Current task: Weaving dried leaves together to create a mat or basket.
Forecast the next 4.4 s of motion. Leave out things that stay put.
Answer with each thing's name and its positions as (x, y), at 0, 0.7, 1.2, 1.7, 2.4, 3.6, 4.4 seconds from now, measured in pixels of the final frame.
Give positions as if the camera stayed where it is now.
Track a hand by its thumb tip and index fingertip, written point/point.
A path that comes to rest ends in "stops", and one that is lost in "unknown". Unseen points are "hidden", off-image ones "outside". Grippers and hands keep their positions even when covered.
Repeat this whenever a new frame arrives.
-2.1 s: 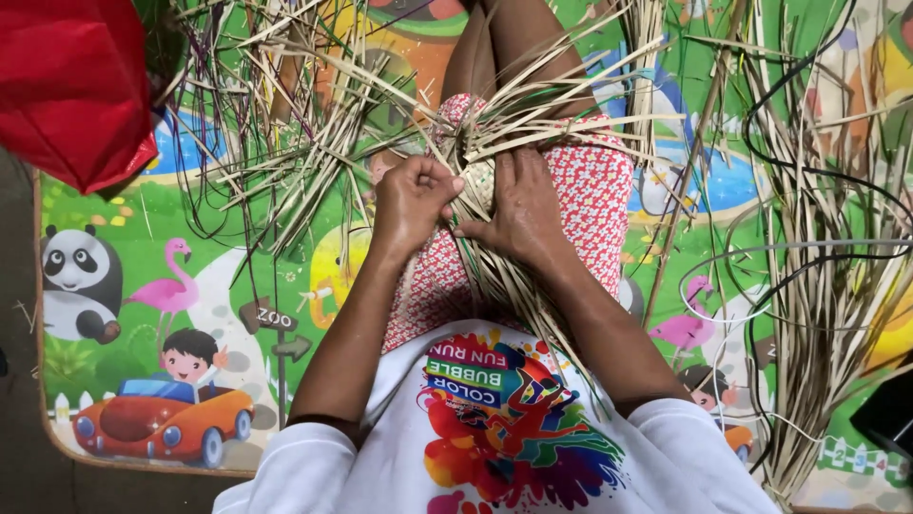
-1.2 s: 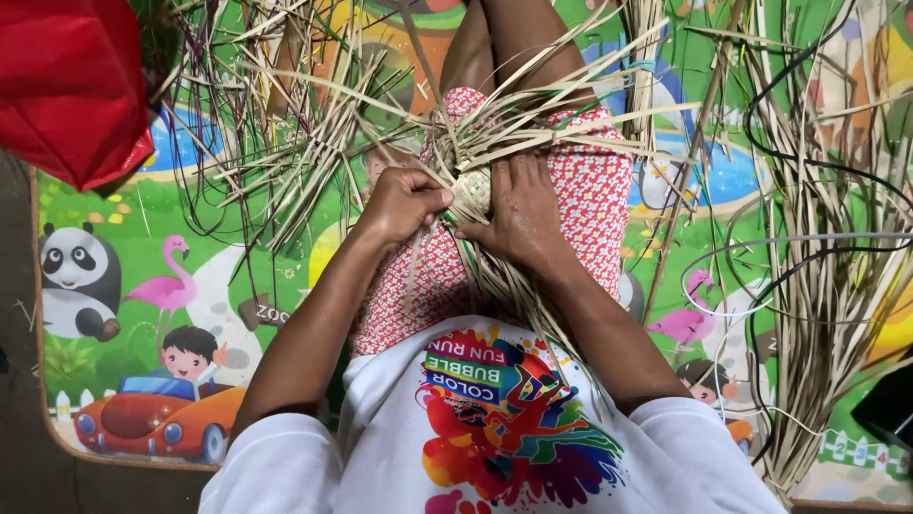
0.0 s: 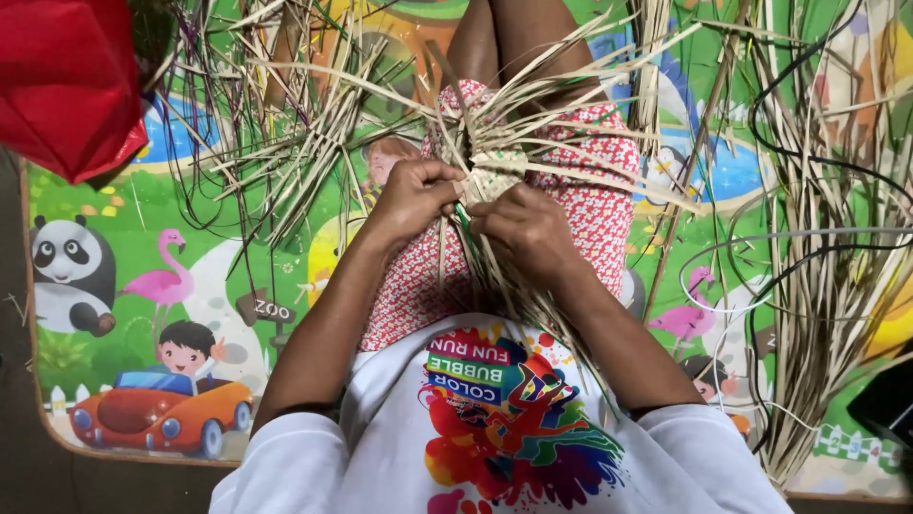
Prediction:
left hand: (459, 190)/(464, 181) (473, 197)/(477, 193) (475, 199)/(478, 197) (471, 186)/(475, 189) (467, 191)/(467, 191) (472, 181)/(453, 203) (477, 177)/(470, 185)
right hand: (476, 218)/(475, 229) (511, 203)/(515, 204) (495, 211)/(498, 221) (491, 190)/(487, 179) (487, 243)/(491, 234) (637, 202)/(580, 51) (505, 208)/(510, 213)

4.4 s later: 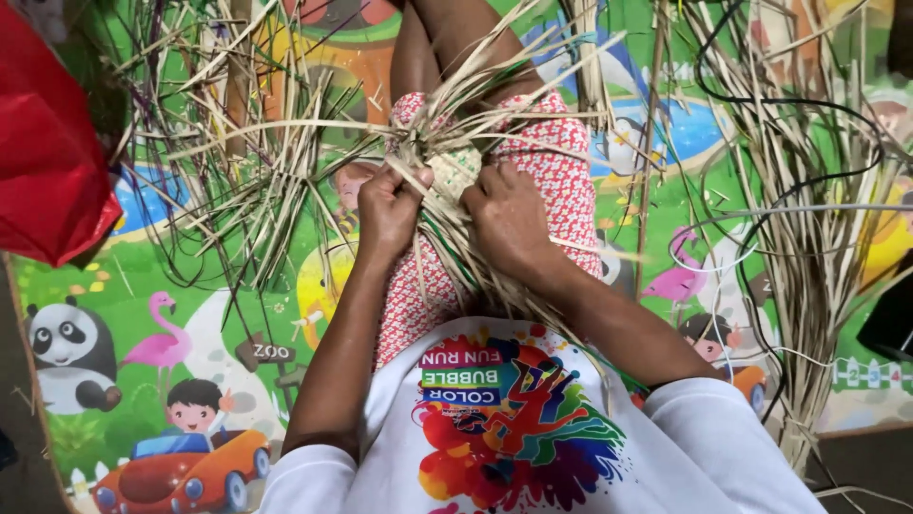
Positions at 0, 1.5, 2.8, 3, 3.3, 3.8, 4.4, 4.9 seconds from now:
partly woven dried-leaf basket: (449, 171) (440, 169) (444, 154) stops
left hand: (433, 178)/(429, 187) (438, 174)/(433, 184) (368, 111)/(370, 123) (279, 111)/(281, 114) (269, 139)/(264, 131) (413, 192)/(416, 184) (421, 180)/(423, 183) (425, 190)/(433, 181)
right hand: (469, 203)/(475, 207) (424, 220)/(457, 196) (443, 187)/(457, 204) (443, 188)/(454, 205) (446, 181)/(451, 195) (446, 183)/(454, 198) stops

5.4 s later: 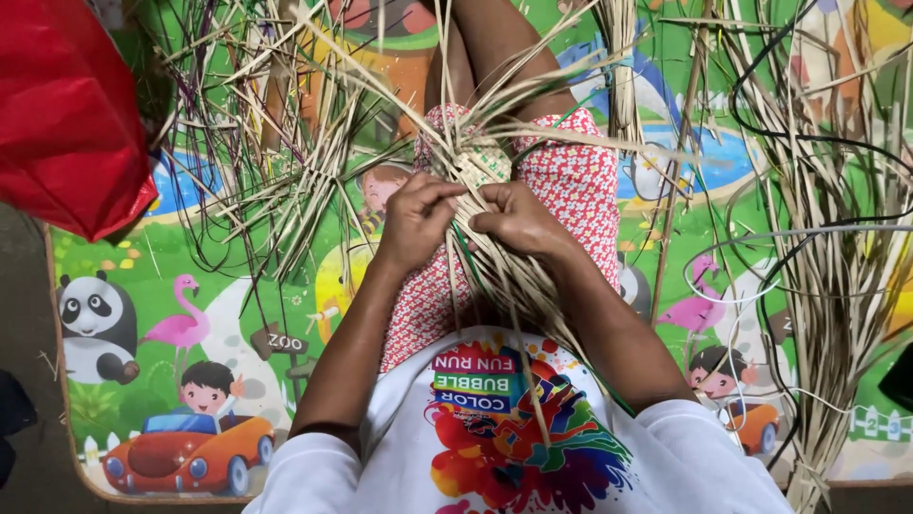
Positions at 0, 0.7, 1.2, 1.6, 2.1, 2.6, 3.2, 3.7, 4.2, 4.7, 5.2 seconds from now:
partly woven dried-leaf basket: (479, 168) (480, 165) (473, 165) (458, 152) (471, 157) (467, 155) (480, 163) (465, 175) (459, 182) (458, 184) (467, 173)
left hand: (448, 205)/(466, 192) (455, 190)/(455, 188) (461, 172)/(456, 192) (440, 158)/(440, 151) (477, 178)/(462, 172) (469, 171)/(460, 174) (479, 175)/(461, 158) (458, 200)/(436, 187) (438, 182)/(432, 177) (436, 199)/(433, 196) (437, 199)/(447, 204)
right hand: (479, 225)/(475, 222) (471, 218)/(476, 218) (464, 230)/(478, 239) (543, 321)/(543, 303) (488, 162)/(475, 151) (461, 160)/(461, 154) (400, 341)/(385, 331) (457, 240)/(488, 130) (446, 233)/(489, 141) (449, 234)/(486, 147) (454, 218)/(443, 206)

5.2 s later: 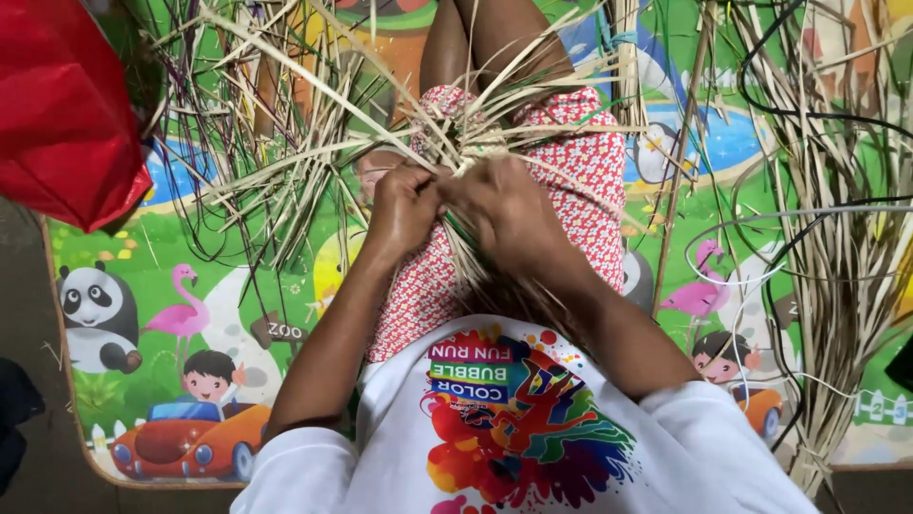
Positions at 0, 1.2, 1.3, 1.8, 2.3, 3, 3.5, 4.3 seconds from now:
left hand: (441, 189)/(451, 193) (449, 182)/(449, 171) (447, 184)/(449, 175) (450, 181)/(456, 178) (457, 179)/(463, 181) (456, 179)/(457, 173) (457, 175)/(456, 178) (450, 177)/(459, 162)
right hand: (457, 209)/(446, 197) (448, 195)/(464, 187) (454, 237)/(471, 235) (486, 213)/(494, 208) (478, 196)/(480, 199) (465, 176)/(462, 172) (480, 204)/(486, 187) (458, 143)/(459, 143)

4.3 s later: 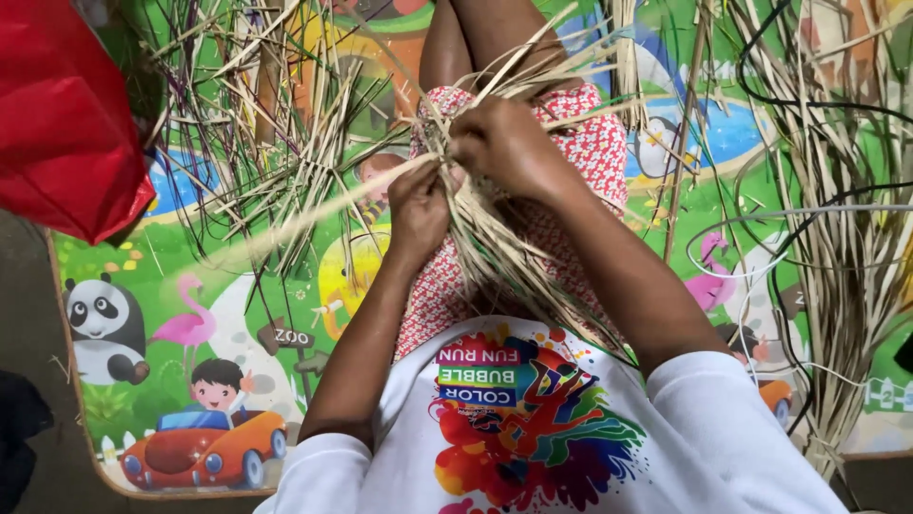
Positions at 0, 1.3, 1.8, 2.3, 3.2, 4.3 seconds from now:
left hand: (448, 178)/(456, 163) (446, 145)/(438, 162) (342, 114)/(348, 107) (436, 173)/(432, 176) (446, 188)/(460, 182) (440, 167)/(446, 169)
right hand: (455, 143)/(456, 144) (459, 205)/(480, 216) (458, 202)/(484, 227) (458, 205)/(480, 220) (465, 201)/(483, 215) (456, 214)/(471, 198)

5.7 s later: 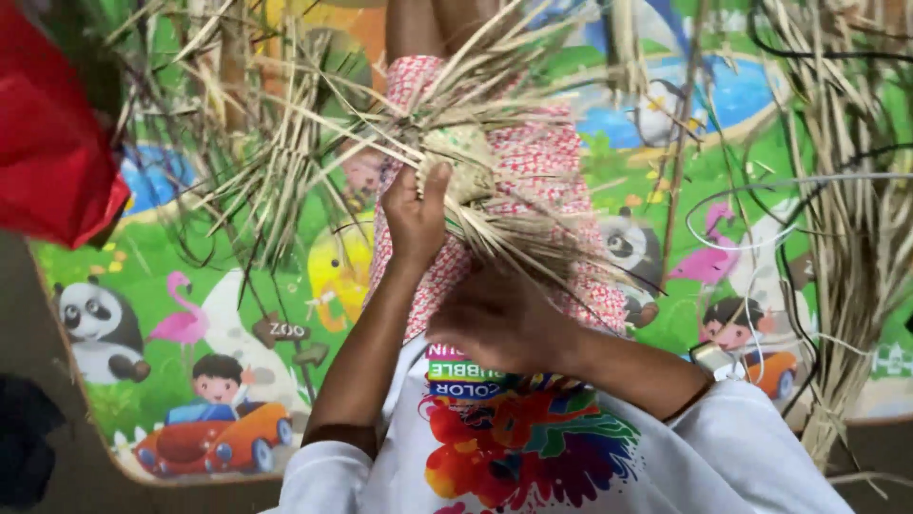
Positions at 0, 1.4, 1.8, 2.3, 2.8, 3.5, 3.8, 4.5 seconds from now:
partly woven dried-leaf basket: (456, 161) (469, 155) (451, 164) (438, 169) (442, 170) (452, 165) (445, 159) (462, 162)
left hand: (445, 167)/(441, 187) (461, 213)/(462, 171) (454, 165)/(441, 201) (399, 169)/(399, 161) (414, 182)/(410, 178) (430, 184)/(426, 178) (425, 184)/(433, 183) (431, 176)/(435, 179)
right hand: (433, 338)/(422, 336) (363, 289)/(384, 269) (429, 214)/(456, 135) (420, 218)/(459, 120) (418, 220)/(459, 125) (460, 272)/(480, 193) (421, 187)/(425, 172) (471, 216)/(466, 199)

